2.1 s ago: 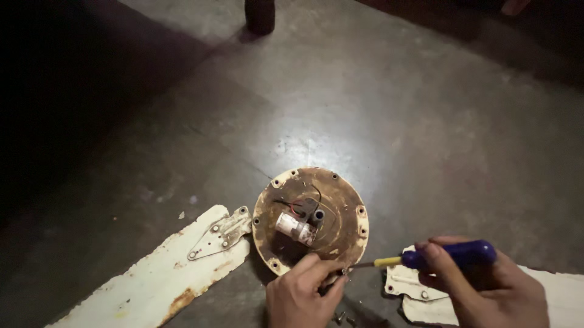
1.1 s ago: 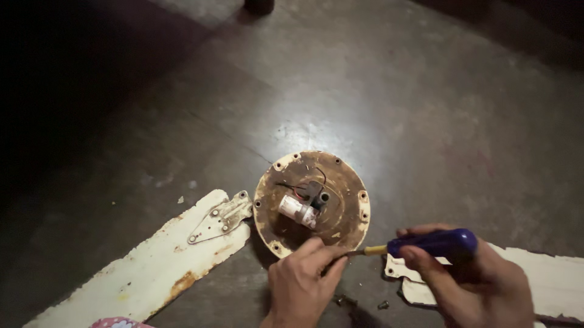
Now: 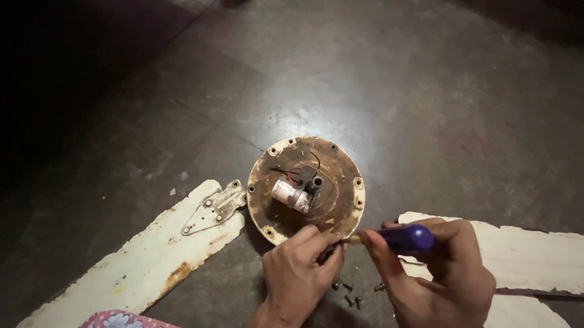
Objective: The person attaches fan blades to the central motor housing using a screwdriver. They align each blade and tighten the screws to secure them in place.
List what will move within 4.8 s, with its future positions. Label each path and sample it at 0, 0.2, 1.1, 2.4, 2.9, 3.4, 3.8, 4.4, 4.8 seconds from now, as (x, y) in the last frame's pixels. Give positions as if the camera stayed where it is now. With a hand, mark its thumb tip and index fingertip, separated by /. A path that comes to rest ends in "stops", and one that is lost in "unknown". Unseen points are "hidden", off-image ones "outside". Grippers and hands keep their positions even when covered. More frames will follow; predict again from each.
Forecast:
blue-handled screwdriver: (394, 239) (404, 235) (388, 235) (384, 247) (380, 235) (401, 236) (400, 255) (405, 238) (389, 241)
right hand: (371, 238)/(407, 233) (382, 236)/(408, 206) (380, 249)/(380, 215) (366, 263)/(374, 225) (389, 250)/(394, 209) (390, 237)/(422, 176) (358, 244)/(369, 230) (397, 224)/(408, 220) (383, 251)/(388, 220)

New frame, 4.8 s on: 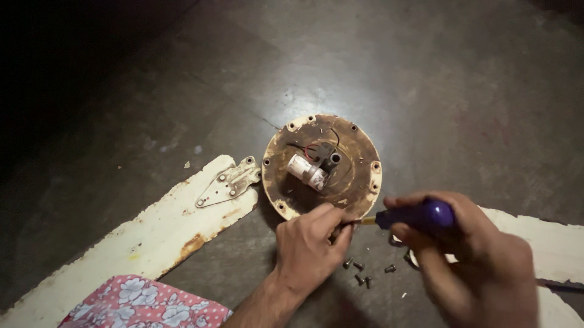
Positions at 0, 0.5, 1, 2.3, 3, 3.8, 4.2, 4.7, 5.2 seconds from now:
blue-handled screwdriver: (407, 218) (416, 213) (419, 235) (401, 221) (411, 212) (399, 222) (409, 222) (406, 221) (422, 216)
right hand: (400, 228)/(406, 198) (408, 218)/(424, 192) (388, 221)/(420, 219) (383, 224)/(420, 208) (402, 219)/(416, 194) (394, 242)/(395, 194) (388, 225)/(416, 214) (390, 218)/(436, 220) (409, 214)/(433, 192)

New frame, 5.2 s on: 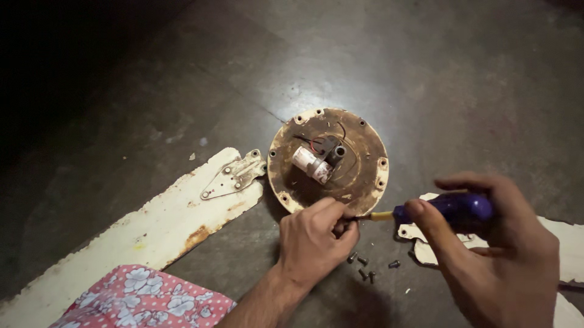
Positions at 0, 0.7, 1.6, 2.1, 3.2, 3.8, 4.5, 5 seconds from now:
blue-handled screwdriver: (431, 211) (425, 216) (427, 209) (429, 215) (422, 202) (422, 202) (460, 190) (474, 185)
left hand: (354, 222)/(348, 217) (353, 223)/(342, 222) (354, 222)/(345, 217) (355, 221)/(344, 219) (355, 223)/(342, 221) (356, 221)/(349, 217) (358, 221)/(346, 220) (333, 237)/(345, 223)
right hand: (418, 209)/(442, 187) (414, 230)/(418, 208) (409, 215)/(417, 196) (402, 214)/(414, 207) (417, 210)/(427, 177) (416, 211)/(423, 188) (472, 175)/(483, 168) (482, 168)/(494, 164)

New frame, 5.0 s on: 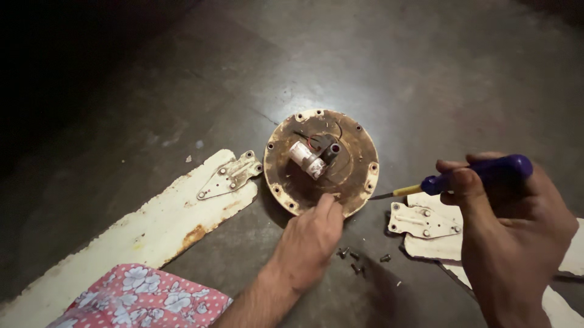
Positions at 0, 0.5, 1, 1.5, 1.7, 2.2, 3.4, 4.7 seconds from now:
blue-handled screwdriver: (453, 182) (509, 181) (428, 206) (361, 233) (340, 240) (320, 213) (327, 200) (334, 202)
white fan blade with bracket: (449, 235) (449, 235) (449, 235) (449, 235) (449, 235) (535, 232) (533, 248) (539, 250)
left hand: (322, 237)/(333, 222) (338, 214)/(329, 207) (351, 219)/(341, 213) (355, 225)/(353, 218) (336, 208)/(347, 220) (314, 186)/(330, 197) (325, 193)/(336, 205) (333, 201)/(339, 219)
right hand: (459, 166)/(470, 162) (538, 149)/(519, 145) (408, 215)/(414, 214) (358, 242)/(357, 221) (371, 230)/(378, 215) (433, 236)/(413, 186) (397, 256)/(407, 188) (417, 284)/(412, 209)

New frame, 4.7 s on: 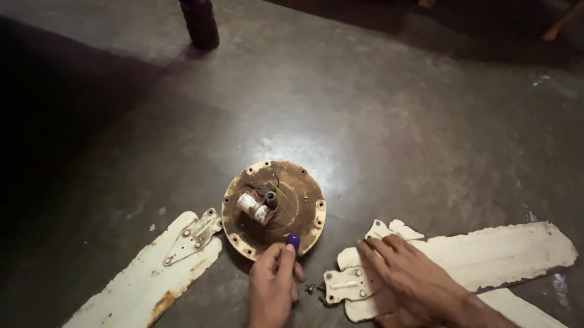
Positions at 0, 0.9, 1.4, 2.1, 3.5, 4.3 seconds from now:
blue-handled screwdriver: (292, 248) (288, 247) (291, 247) (290, 243) (340, 283) (344, 270)
white fan blade with bracket: (465, 261) (459, 242) (457, 245) (457, 241) (446, 244) (446, 244)
left hand: (290, 247)/(299, 263) (287, 249)/(294, 258) (289, 248)/(295, 260) (289, 246)/(296, 255) (253, 239)/(276, 253) (247, 239)/(266, 252)
right hand: (382, 314)/(364, 241) (364, 261)/(362, 194) (363, 261)/(362, 193) (351, 261)/(357, 185) (327, 300)/(329, 282) (339, 283)/(343, 269)

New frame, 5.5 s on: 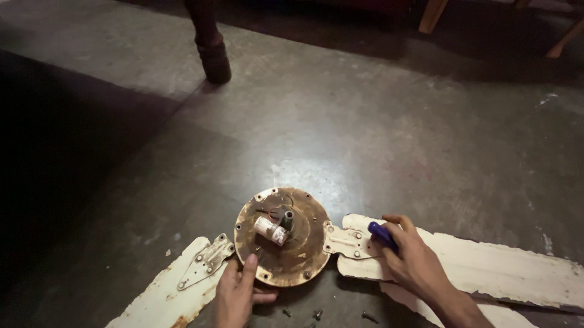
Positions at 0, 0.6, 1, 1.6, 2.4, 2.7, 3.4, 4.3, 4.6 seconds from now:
blue-handled screwdriver: (386, 239) (384, 239) (379, 236) (373, 230) (367, 232) (369, 232) (370, 232) (358, 223) (358, 221)
round rusty fan motor housing: (284, 237) (275, 261) (273, 264) (270, 257) (270, 258) (270, 259) stops
white fan blade with bracket: (470, 266) (473, 261) (471, 261) (445, 252) (433, 245) (433, 244) (433, 243) (423, 240) (420, 236)
left hand: (252, 254)/(256, 257) (246, 290)/(241, 277) (278, 301)/(273, 288) (328, 272)/(327, 250) (323, 275)/(324, 258) (324, 282)/(325, 264) stops
right hand: (374, 244)/(378, 230) (367, 244)/(376, 244) (362, 240)/(373, 236) (359, 233)/(368, 226) (357, 238)/(363, 223) (355, 236)/(365, 225) (354, 236)/(366, 225) (349, 231)/(357, 217) (346, 229)/(356, 220)

